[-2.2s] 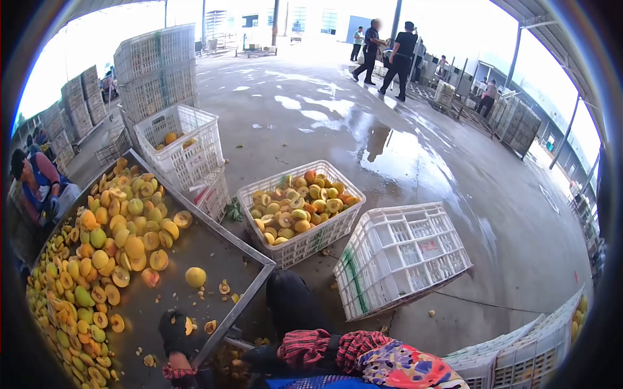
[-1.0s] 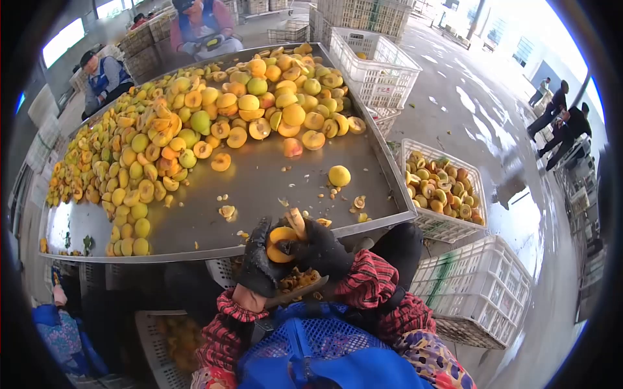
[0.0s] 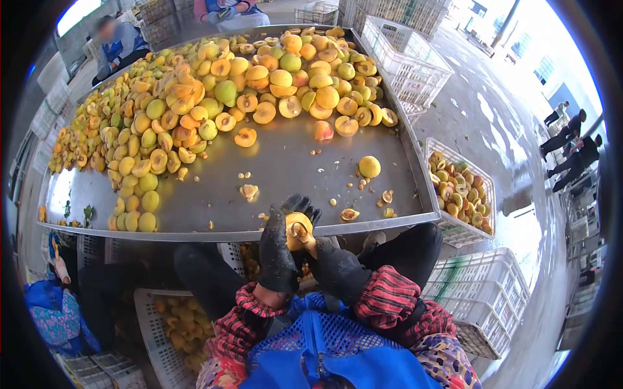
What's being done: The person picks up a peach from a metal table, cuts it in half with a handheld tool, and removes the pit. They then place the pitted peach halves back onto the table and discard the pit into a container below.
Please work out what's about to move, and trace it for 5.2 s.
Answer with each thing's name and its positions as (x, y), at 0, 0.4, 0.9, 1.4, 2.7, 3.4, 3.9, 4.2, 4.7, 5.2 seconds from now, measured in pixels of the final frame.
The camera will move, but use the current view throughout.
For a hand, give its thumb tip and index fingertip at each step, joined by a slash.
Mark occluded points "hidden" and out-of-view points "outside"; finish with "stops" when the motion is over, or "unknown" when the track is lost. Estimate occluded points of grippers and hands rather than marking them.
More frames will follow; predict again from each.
wooden-handled pitting knife: (307, 240) (303, 247) (295, 249) (294, 253) (327, 260) hidden hidden hidden (348, 254) (334, 239)
yellow peach half: (297, 230) (292, 233) (287, 234) (288, 238) (282, 237) hidden hidden hidden hidden hidden
yellow peach half: (369, 166) (369, 166) (369, 166) (369, 166) (369, 166) (369, 166) (376, 167) (333, 164) (298, 207) (299, 226)
left hand: (279, 218)/(291, 206) (283, 218)/(297, 207) (275, 214)/(295, 210) (278, 222)/(298, 220) (268, 210)/(292, 207) (217, 210)/(209, 195) (386, 173)/(382, 162) (332, 148)/(348, 150) (281, 185)/(311, 179) (298, 215)/(312, 198)
right hand: (306, 264)/(305, 240) (302, 264)/(300, 250) (293, 270)/(292, 259) (292, 277)/(292, 270) (337, 284)/(318, 281) (316, 273)/(314, 265) (360, 261)/(354, 253) (356, 269)/(348, 260) (350, 278)/(340, 268) (330, 262)/(323, 248)

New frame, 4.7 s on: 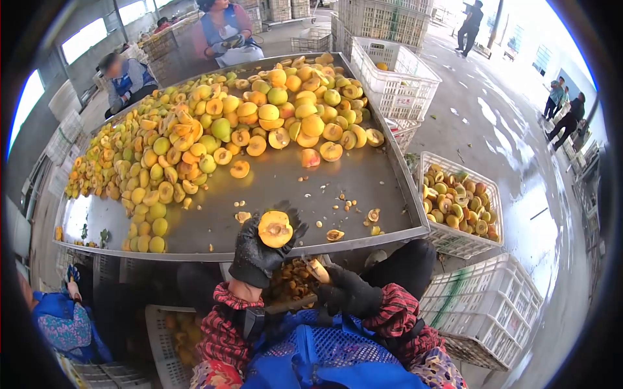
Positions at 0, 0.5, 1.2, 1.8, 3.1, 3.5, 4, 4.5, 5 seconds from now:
wooden-handled pitting knife: (317, 269) (301, 255) (287, 257) (279, 260) (264, 269) (268, 269) (300, 284) (302, 278) (300, 238)
yellow peach half: (275, 229) (274, 244) (270, 249) (274, 251) (261, 251) (273, 253) hidden hidden hidden
yellow peach half: (239, 169) (239, 169) (239, 169) (239, 169) (239, 169) (239, 169) (239, 169) (239, 169) (247, 184)
left hand: (256, 210)/(283, 204) (268, 234)/(282, 219) (246, 229)/(272, 220) (249, 236)/(273, 227) (247, 240)/(265, 237) (253, 235)/(274, 227) (156, 282)/(158, 277) (220, 171)/(217, 168) (245, 178)/(253, 172)
right hand: (319, 291)/(312, 282) (296, 275)/(293, 264) (283, 278)/(284, 261) (281, 280)/(269, 245) (261, 288)/(259, 284) (272, 288)/(265, 288) (297, 297)/(299, 294) (300, 291)/(302, 288) (297, 250)/(296, 253)

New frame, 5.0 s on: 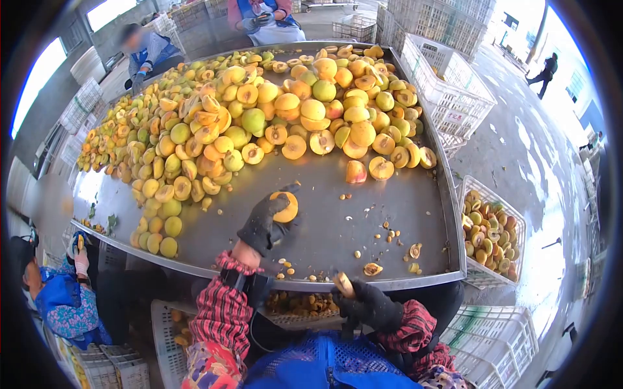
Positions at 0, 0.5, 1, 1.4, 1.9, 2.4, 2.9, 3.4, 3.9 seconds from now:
wooden-handled pitting knife: (343, 284) (312, 285) (312, 288) (309, 298) (301, 305) (321, 316) (316, 314) hidden hidden
yellow peach half: (284, 206) (297, 275) (300, 282) (301, 280) (305, 287) hidden hidden hidden hidden
yellow peach half: (294, 147) (294, 147) (294, 147) (294, 147) (294, 147) (294, 147) (294, 147) (285, 147) (316, 165)
left hand: (283, 199)/(292, 190) (274, 250)/(307, 243) (278, 257)/(311, 255) (288, 266)/(310, 261) (293, 267)/(320, 267) (298, 282)/(299, 275) (173, 296)/(167, 293) (286, 132)/(282, 122) (339, 136)/(342, 134)
right hand: (338, 299)/(334, 298) (309, 308)/(312, 301) (312, 310)/(314, 295) (302, 320)/(299, 309) (295, 327)/(295, 321) (323, 336)/(316, 330) (314, 329)/(313, 323) (352, 296)/(352, 285) (364, 296)/(364, 285)

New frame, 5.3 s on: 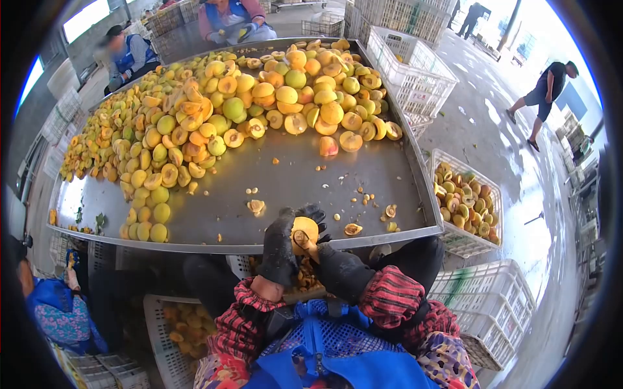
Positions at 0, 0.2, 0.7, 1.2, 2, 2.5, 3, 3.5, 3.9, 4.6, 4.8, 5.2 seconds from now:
wooden-handled pitting knife: (309, 247) (307, 250) (307, 247) (306, 251) (306, 280) (313, 263) (324, 240) (337, 208) (330, 223) (306, 226) (302, 233) (302, 248)
yellow peach half: (304, 234) (304, 234) (306, 233) (303, 234) (168, 296) hidden hidden hidden hidden hidden hidden hidden
yellow peach half: (255, 128) (255, 128) (255, 128) (255, 128) (255, 128) (255, 128) (268, 142) (301, 219) (306, 227) (295, 245) (293, 246) (279, 244)
left hand: (291, 217)/(303, 215) (295, 221)/(298, 219) (297, 220)/(300, 219) (293, 228)/(295, 220) (155, 281)/(164, 275) (232, 139)/(228, 134) (264, 140)/(267, 139) (294, 213)/(298, 198) (296, 218)/(306, 205) (307, 241)/(305, 226) (278, 224)/(297, 223) (260, 222)/(288, 218)
right hand: (314, 267)/(313, 248) (312, 271)/(304, 253) (313, 265)/(308, 249) (301, 275)/(300, 271) (310, 294)/(311, 285) (318, 276)/(317, 276) (339, 265)/(337, 263) (324, 223)/(324, 220) (312, 239)/(308, 235) (299, 243)/(298, 224) (298, 254)/(297, 237) (305, 266)/(305, 254)

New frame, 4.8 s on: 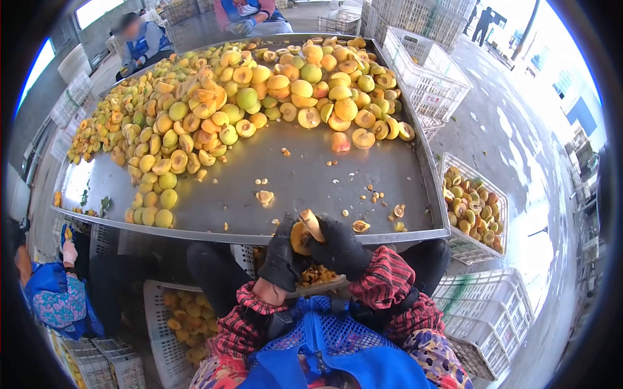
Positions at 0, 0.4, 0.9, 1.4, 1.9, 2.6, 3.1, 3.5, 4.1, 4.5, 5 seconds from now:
wooden-handled pitting knife: (311, 226) (309, 241) (303, 243) (298, 251) (296, 253) (295, 259) (295, 262) stops
yellow peach half: (301, 238) (287, 236) (289, 239) (287, 242) (288, 243) (286, 249) (287, 250) (289, 245) (290, 249) (292, 252) (296, 248)
left hand: (287, 216)/(307, 216) (269, 213)/(297, 210) (273, 218)/(301, 214) (301, 240)/(301, 227) (299, 240)/(292, 230) (297, 245)/(296, 236) (297, 248)/(297, 235) (288, 234)/(294, 232) (290, 239)/(294, 236) (291, 243)/(294, 237) (289, 229)/(302, 228)
right hand: (306, 247)/(306, 230) (312, 259)/(312, 247) (308, 263)/(305, 250) (300, 270)/(298, 253) (303, 270)/(304, 256) (297, 279)/(301, 264) (295, 281)/(301, 270) (296, 282)/(296, 272) (292, 283)/(290, 281) (293, 287)/(292, 285) (299, 284)/(296, 284)

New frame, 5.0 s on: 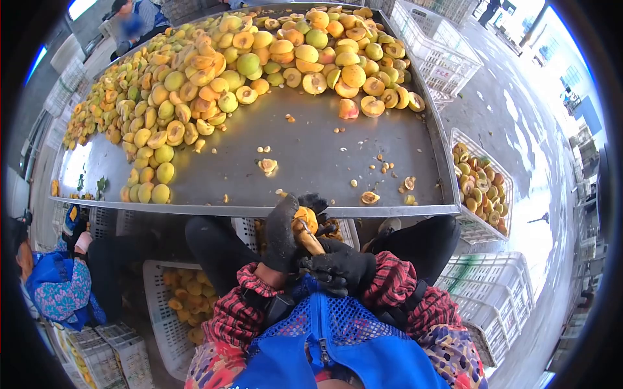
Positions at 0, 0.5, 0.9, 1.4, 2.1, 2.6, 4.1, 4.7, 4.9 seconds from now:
wooden-handled pitting knife: (308, 239) (313, 242) (323, 247) hidden hidden hidden (343, 205) (328, 213) (325, 218)
yellow peach half: (304, 221) (307, 222) (248, 230) hidden hidden hidden hidden hidden hidden
yellow peach half: (246, 94) (246, 94) (246, 94) (246, 94) (246, 94) hidden (321, 192) (318, 200) (319, 202)
left hand: (296, 200)/(309, 199) (301, 204)/(315, 199) (223, 210)/(242, 202) (168, 236)/(161, 228) (357, 79)/(351, 80) (283, 82)/(268, 72) (301, 166)/(328, 155) (309, 178)/(326, 174) (316, 180)/(331, 179)
right hand: (308, 262)/(304, 262) (314, 266)/(308, 262) (327, 272)/(314, 263) (320, 260)/(321, 252) (338, 249)/(336, 240) (335, 241)/(334, 233) (340, 232)/(337, 216) (328, 240)/(323, 216) (325, 241)/(323, 226)

